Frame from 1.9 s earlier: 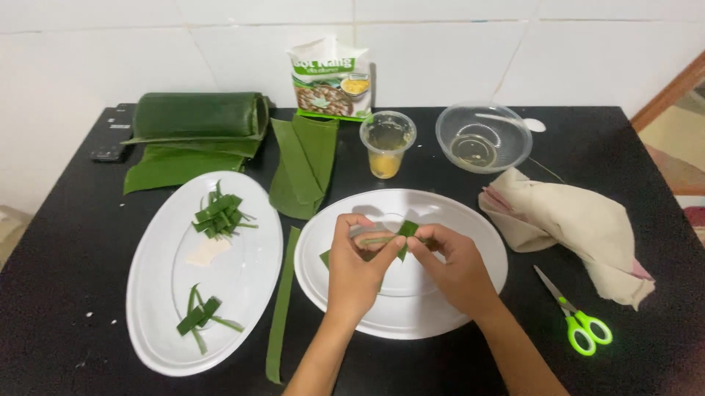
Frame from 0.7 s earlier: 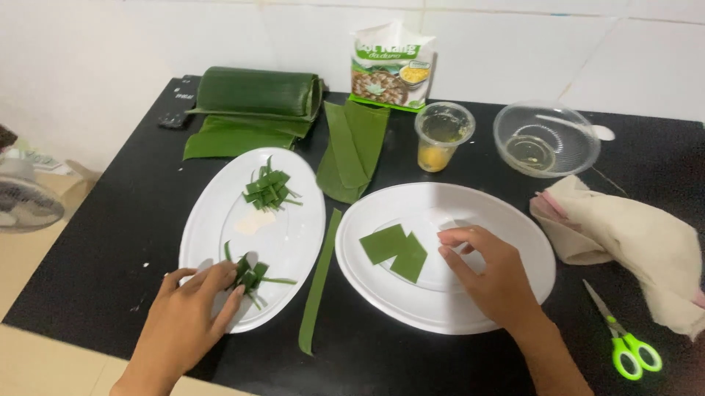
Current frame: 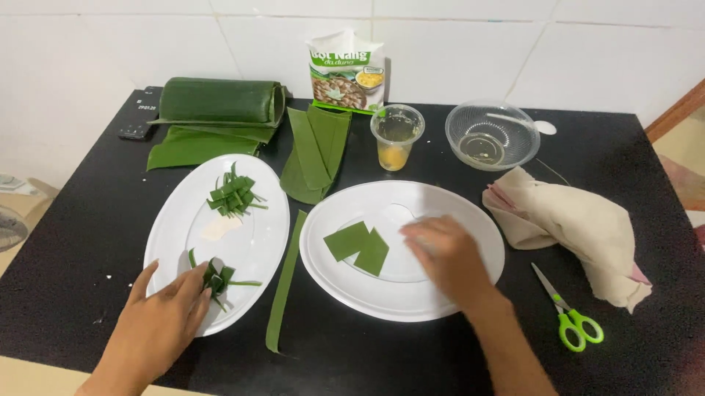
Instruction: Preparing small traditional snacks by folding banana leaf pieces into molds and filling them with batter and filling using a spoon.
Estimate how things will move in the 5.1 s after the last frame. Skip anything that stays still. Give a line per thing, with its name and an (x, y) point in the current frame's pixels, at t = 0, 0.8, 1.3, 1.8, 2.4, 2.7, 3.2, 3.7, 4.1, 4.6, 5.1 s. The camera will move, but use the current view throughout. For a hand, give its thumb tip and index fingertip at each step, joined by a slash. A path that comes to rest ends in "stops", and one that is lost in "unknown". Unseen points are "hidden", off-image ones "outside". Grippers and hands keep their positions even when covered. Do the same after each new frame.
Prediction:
rectangular banana leaf piece: (346, 241) (346, 241) (355, 232) (371, 221) (377, 232) (402, 256) (393, 233) stops
slanted banana leaf piece: (372, 253) (375, 253) (382, 245) (446, 172) stops
white plastic spoon: (404, 216) (404, 216) (404, 216) (404, 216) (439, 177) (498, 130) (467, 151) (420, 205) (418, 216) (424, 208) (423, 208)
left hand: (205, 297)/(206, 269) (320, 252)/(332, 232) (350, 247)/(348, 229) (369, 229)/(367, 213) (369, 237)/(371, 226) (396, 254)/(395, 252) (379, 236)/(380, 222) (377, 237)/(381, 225) stops
right hand: (404, 242)/(400, 232) (373, 260)/(370, 220) (385, 248)/(379, 220) (457, 176)/(454, 153) (477, 200)/(474, 196) (534, 150)/(521, 140) (500, 177)/(495, 165) (447, 221)/(441, 217) (439, 228)/(434, 228) stops

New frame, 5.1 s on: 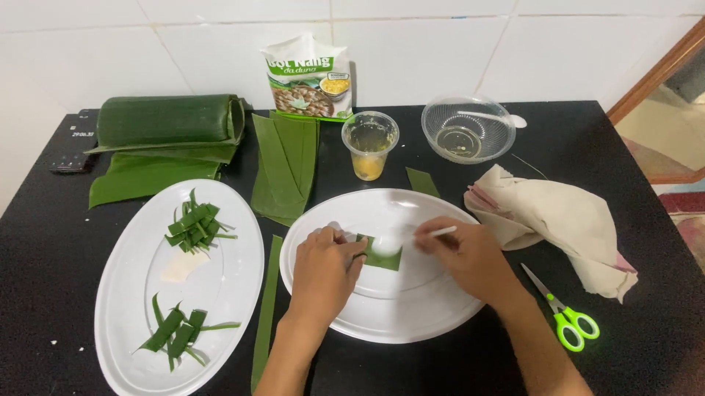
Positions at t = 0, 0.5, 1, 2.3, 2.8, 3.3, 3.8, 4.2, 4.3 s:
white plastic spoon: (412, 239) (407, 250) (405, 248) (172, 276) (138, 289) (143, 287) (159, 287) (154, 283) (153, 283)
left hand: (359, 261)/(365, 248) (359, 261)/(366, 250) (355, 260)/(364, 249) (160, 310)/(146, 289) (188, 299)/(154, 285) (182, 303)/(150, 288) stops
right hand: (420, 239)/(415, 240) (421, 242)/(415, 241) (419, 240)/(413, 237) (203, 279)/(189, 268) (176, 289)/(157, 282) (186, 280)/(174, 287) (204, 286)/(193, 285) (180, 284)/(187, 286) (176, 284)/(183, 288)

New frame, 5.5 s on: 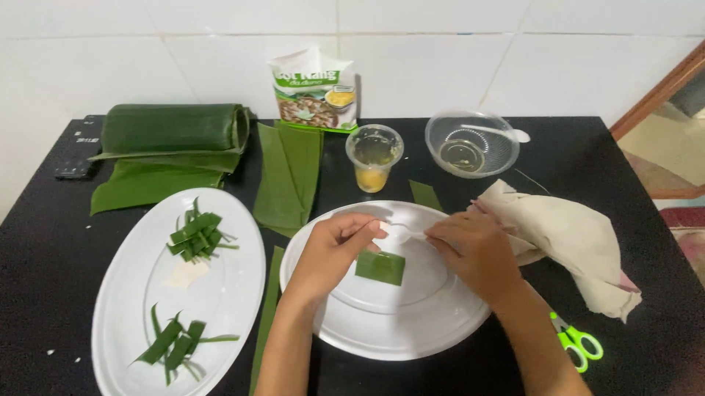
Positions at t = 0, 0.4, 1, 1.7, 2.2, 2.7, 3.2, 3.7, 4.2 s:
small piece of white dough: (382, 228) (417, 239) (416, 238) (411, 232) (416, 247) (416, 248) (419, 249) (414, 247) (416, 237)
left hand: (381, 228)/(385, 226) (417, 237)/(420, 235) (416, 240)/(413, 228) (413, 234)/(407, 221) (420, 253)/(406, 222) (424, 256)/(402, 218) (426, 256)/(405, 219) (422, 255)/(403, 219) (414, 242)/(415, 230)
right hand: (433, 238)/(428, 232) (415, 244)/(413, 229) (421, 244)/(418, 235) (413, 241)/(409, 227) (416, 248)/(410, 240) (417, 250)/(412, 243) (415, 251)/(410, 245) (416, 249)/(411, 241) (420, 242)/(417, 235)

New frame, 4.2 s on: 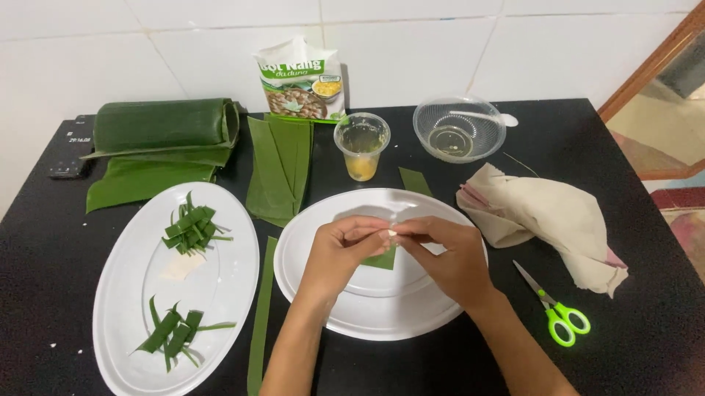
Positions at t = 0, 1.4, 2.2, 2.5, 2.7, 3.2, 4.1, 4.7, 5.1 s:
left hand: (391, 238)/(392, 226) (399, 252)/(385, 219) (399, 259)/(378, 208) (398, 258)/(375, 206) (395, 253)/(374, 204) (391, 242)/(383, 224) (393, 235)/(394, 224) (388, 231)/(386, 221) (394, 231)/(386, 218)
right hand: (397, 238)/(393, 231) (393, 248)/(387, 239) (390, 253)/(383, 245) (389, 253)/(384, 246) (391, 249)/(384, 241) (400, 237)/(388, 234) (400, 234)/(394, 228) (400, 234)/(392, 224) (398, 236)/(389, 223)

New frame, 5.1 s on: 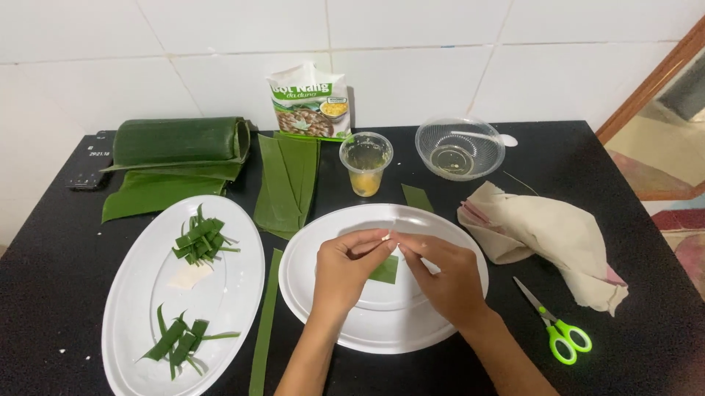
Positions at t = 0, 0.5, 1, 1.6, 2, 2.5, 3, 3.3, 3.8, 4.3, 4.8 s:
small piece of white dough: (389, 238) (396, 246) (399, 256) (403, 262) (403, 261) (398, 249) (392, 247) (395, 251) (399, 263) (400, 263) (382, 241)
left hand: (396, 245)/(389, 232) (394, 249)/(386, 225) (400, 262)/(385, 236) (406, 271)/(389, 237) (401, 266)/(385, 235) (398, 252)/(397, 241) (403, 248)/(399, 235) (402, 257)/(392, 231) (404, 269)/(393, 237) (404, 272)/(388, 234) (385, 249)/(374, 226)
right hand: (400, 250)/(391, 237) (401, 255)/(395, 237) (395, 259)/(388, 252) (396, 264)/(389, 256) (396, 262)/(391, 255) (404, 250)/(398, 246) (396, 254)/(392, 243) (398, 258)/(393, 244) (397, 264)/(390, 257) (395, 264)/(390, 256) (397, 259)/(387, 246)

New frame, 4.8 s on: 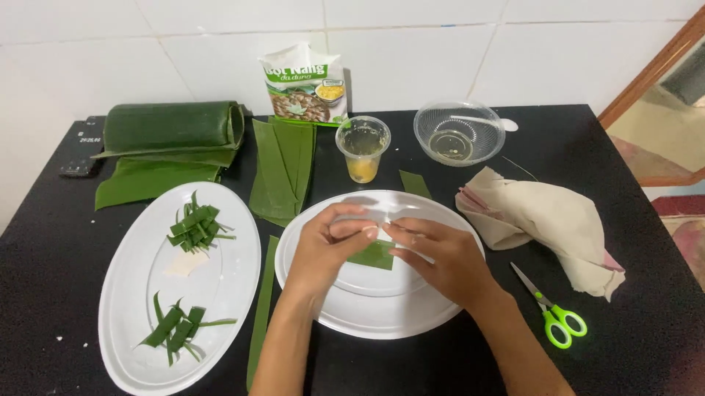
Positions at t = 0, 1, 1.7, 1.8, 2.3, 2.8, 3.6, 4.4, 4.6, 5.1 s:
small piece of white dough: (378, 228) (395, 232) (394, 225) (394, 226) (397, 242) (392, 248) (404, 236) (397, 249) (382, 258) (375, 262)
left hand: (381, 236)/(370, 212) (395, 240)/(391, 222) (400, 234)/(396, 214) (398, 231)/(394, 214) (398, 250)/(388, 222) (401, 256)/(387, 220) (372, 256)/(357, 240) (383, 280)/(370, 247) (374, 279)/(372, 243) (374, 280)/(374, 243)
right hand: (393, 246)/(383, 232) (402, 242)/(395, 230) (405, 236)/(396, 223) (404, 236)/(393, 224) (399, 247)/(393, 234) (396, 249)/(389, 241) (405, 241)/(399, 231) (402, 250)/(393, 241) (390, 258)/(382, 252) (384, 264)/(381, 258)

